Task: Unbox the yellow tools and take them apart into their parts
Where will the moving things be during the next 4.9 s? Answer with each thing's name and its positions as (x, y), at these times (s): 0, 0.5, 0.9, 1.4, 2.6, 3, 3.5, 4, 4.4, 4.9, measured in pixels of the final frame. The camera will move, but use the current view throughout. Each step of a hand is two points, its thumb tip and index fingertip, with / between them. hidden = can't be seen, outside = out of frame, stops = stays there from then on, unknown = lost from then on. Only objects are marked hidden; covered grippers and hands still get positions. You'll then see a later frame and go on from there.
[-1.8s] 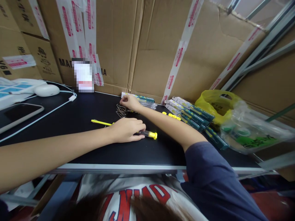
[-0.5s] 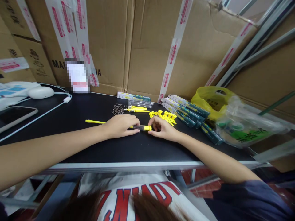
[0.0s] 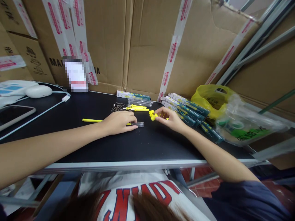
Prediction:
clear plastic tube: (137, 124) (136, 123) (130, 123) (131, 123) (135, 120) stops
yellow plunger rod: (97, 121) (96, 121) (111, 121) (114, 121) (121, 119) (125, 120) stops
small yellow clip: hidden hidden (127, 123) (131, 123) (141, 121) (144, 122) stops
left hand: (137, 126)/(135, 124) (137, 127)/(135, 122) (115, 123)/(113, 113) (115, 123)/(114, 120) (118, 121)/(111, 117) (118, 122)/(116, 120) stops
right hand: (155, 118)/(155, 115) (180, 115)/(182, 113) (177, 119)/(179, 116) (175, 114)/(180, 111) (151, 125)/(149, 120) (150, 125)/(149, 123) (152, 125)/(151, 124) (163, 115)/(164, 114) (159, 114)/(159, 113) (156, 113)/(155, 112)

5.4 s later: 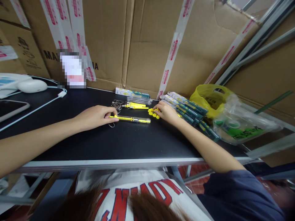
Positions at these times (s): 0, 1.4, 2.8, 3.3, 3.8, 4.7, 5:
clear plastic tube: (134, 120) (135, 122) (146, 120) (160, 105) (141, 96) hidden hidden
small yellow clip: (144, 121) (145, 124) (144, 121) (137, 113) stops
left hand: (118, 120)/(115, 118) (118, 123)/(117, 120) (117, 121)/(115, 121) (115, 120)/(113, 120) (128, 119)/(124, 117) (128, 117)/(127, 117) (127, 117)/(128, 118)
right hand: (155, 111)/(154, 110) (148, 127)/(149, 123) (155, 122)/(155, 119) (169, 106)/(169, 103) (149, 95)/(150, 96) (137, 95)/(134, 92) (134, 95)/(132, 93)

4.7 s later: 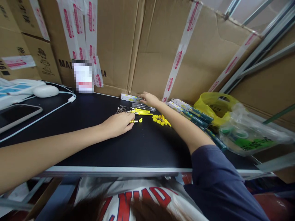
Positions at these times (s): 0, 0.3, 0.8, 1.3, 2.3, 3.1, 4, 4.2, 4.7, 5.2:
yellow plunger rod: (132, 122) (132, 122) (131, 121) (132, 124) (132, 123) hidden (131, 131) stops
small yellow clip: (141, 120) (140, 120) (140, 120) (142, 125) (144, 124) (146, 125) (142, 131) (142, 131) stops
left hand: (133, 123)/(131, 124) (132, 123)/(132, 124) (131, 122)/(133, 122) (136, 125)/(140, 125) (138, 124)/(136, 129) (139, 126)/(137, 132) (140, 133)/(134, 135) (139, 132)/(135, 135) (139, 131)/(136, 134) (139, 130)/(135, 132)
right hand: (141, 101)/(138, 98) (138, 101)/(136, 99) (139, 101)/(138, 98) (146, 127)/(139, 122) (148, 124)/(145, 122) (145, 128)/(145, 126) (143, 131)/(145, 133) (143, 129)/(145, 133) (142, 127)/(145, 132) (141, 133)/(145, 131)

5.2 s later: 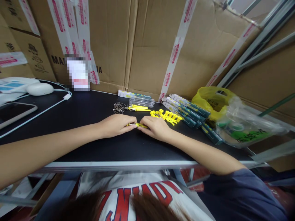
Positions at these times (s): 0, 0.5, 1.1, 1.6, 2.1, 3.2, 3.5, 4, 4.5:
yellow plunger rod: (129, 125) (128, 125) (127, 123) (127, 125) (127, 125) (137, 116) (131, 108) (133, 118) (134, 120)
small yellow clip: (142, 126) (139, 125) (152, 112) (165, 112) hidden hidden hidden hidden hidden
left hand: (136, 126)/(132, 128) (136, 126)/(131, 128) (136, 125)/(133, 127) (135, 127)/(132, 128) (133, 126)/(133, 128) (132, 104)/(128, 104) (125, 94)/(120, 96) (137, 117)/(136, 111) (136, 122)/(140, 119)
right hand: (139, 128)/(142, 127) (140, 125)/(145, 128) (150, 111)/(154, 115) (167, 112)/(167, 113) (171, 113)/(170, 113) (138, 129)/(138, 129) (141, 120)/(143, 126) (143, 118)/(146, 125) (144, 116)/(146, 123)

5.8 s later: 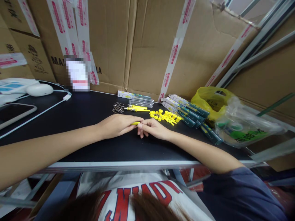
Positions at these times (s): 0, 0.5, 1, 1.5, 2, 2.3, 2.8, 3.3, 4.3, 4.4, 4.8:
left hand: (135, 126)/(142, 121) (135, 126)/(142, 121) (135, 127)/(140, 125) (135, 128)/(134, 124) (135, 126)/(139, 118) (134, 127)/(137, 119) (134, 126)/(138, 117) (133, 126)/(139, 117) (136, 129)/(141, 120) stops
right hand: (138, 125)/(139, 135) (136, 131)/(138, 135) (141, 121)/(138, 126) (139, 122)/(141, 125) (136, 132)/(141, 129) (137, 134)/(141, 131) (136, 133)/(141, 131) (136, 128)/(141, 133) (138, 133)/(142, 138) stops

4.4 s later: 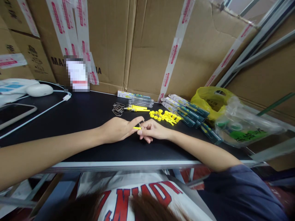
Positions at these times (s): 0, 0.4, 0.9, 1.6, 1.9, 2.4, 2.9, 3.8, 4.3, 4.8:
yellow plunger rod: (136, 128) (136, 128) (138, 123) (137, 124) (137, 124) (137, 124) (136, 123) (138, 124) (137, 123) (137, 121)
metal hook: (140, 124) (140, 123) (142, 116) (140, 117) (139, 115) (140, 116) (142, 116) (141, 118) (141, 117) (140, 115)
left hand: (136, 129)/(141, 120) (136, 128)/(141, 118) (134, 125)/(131, 127) (134, 125)/(129, 126) (134, 125)/(130, 126) (135, 126)/(131, 126) (134, 125)/(139, 114) (134, 125)/(129, 126) (135, 124)/(129, 125) (135, 122)/(130, 123)
right hand: (137, 133)/(142, 139) (138, 134)/(143, 138) (137, 126)/(140, 133) (135, 131)/(145, 132) (137, 125)/(140, 132) (138, 119)/(142, 131) (136, 127)/(142, 132) (136, 128)/(143, 134) (136, 127)/(144, 132) (136, 126)/(145, 131)

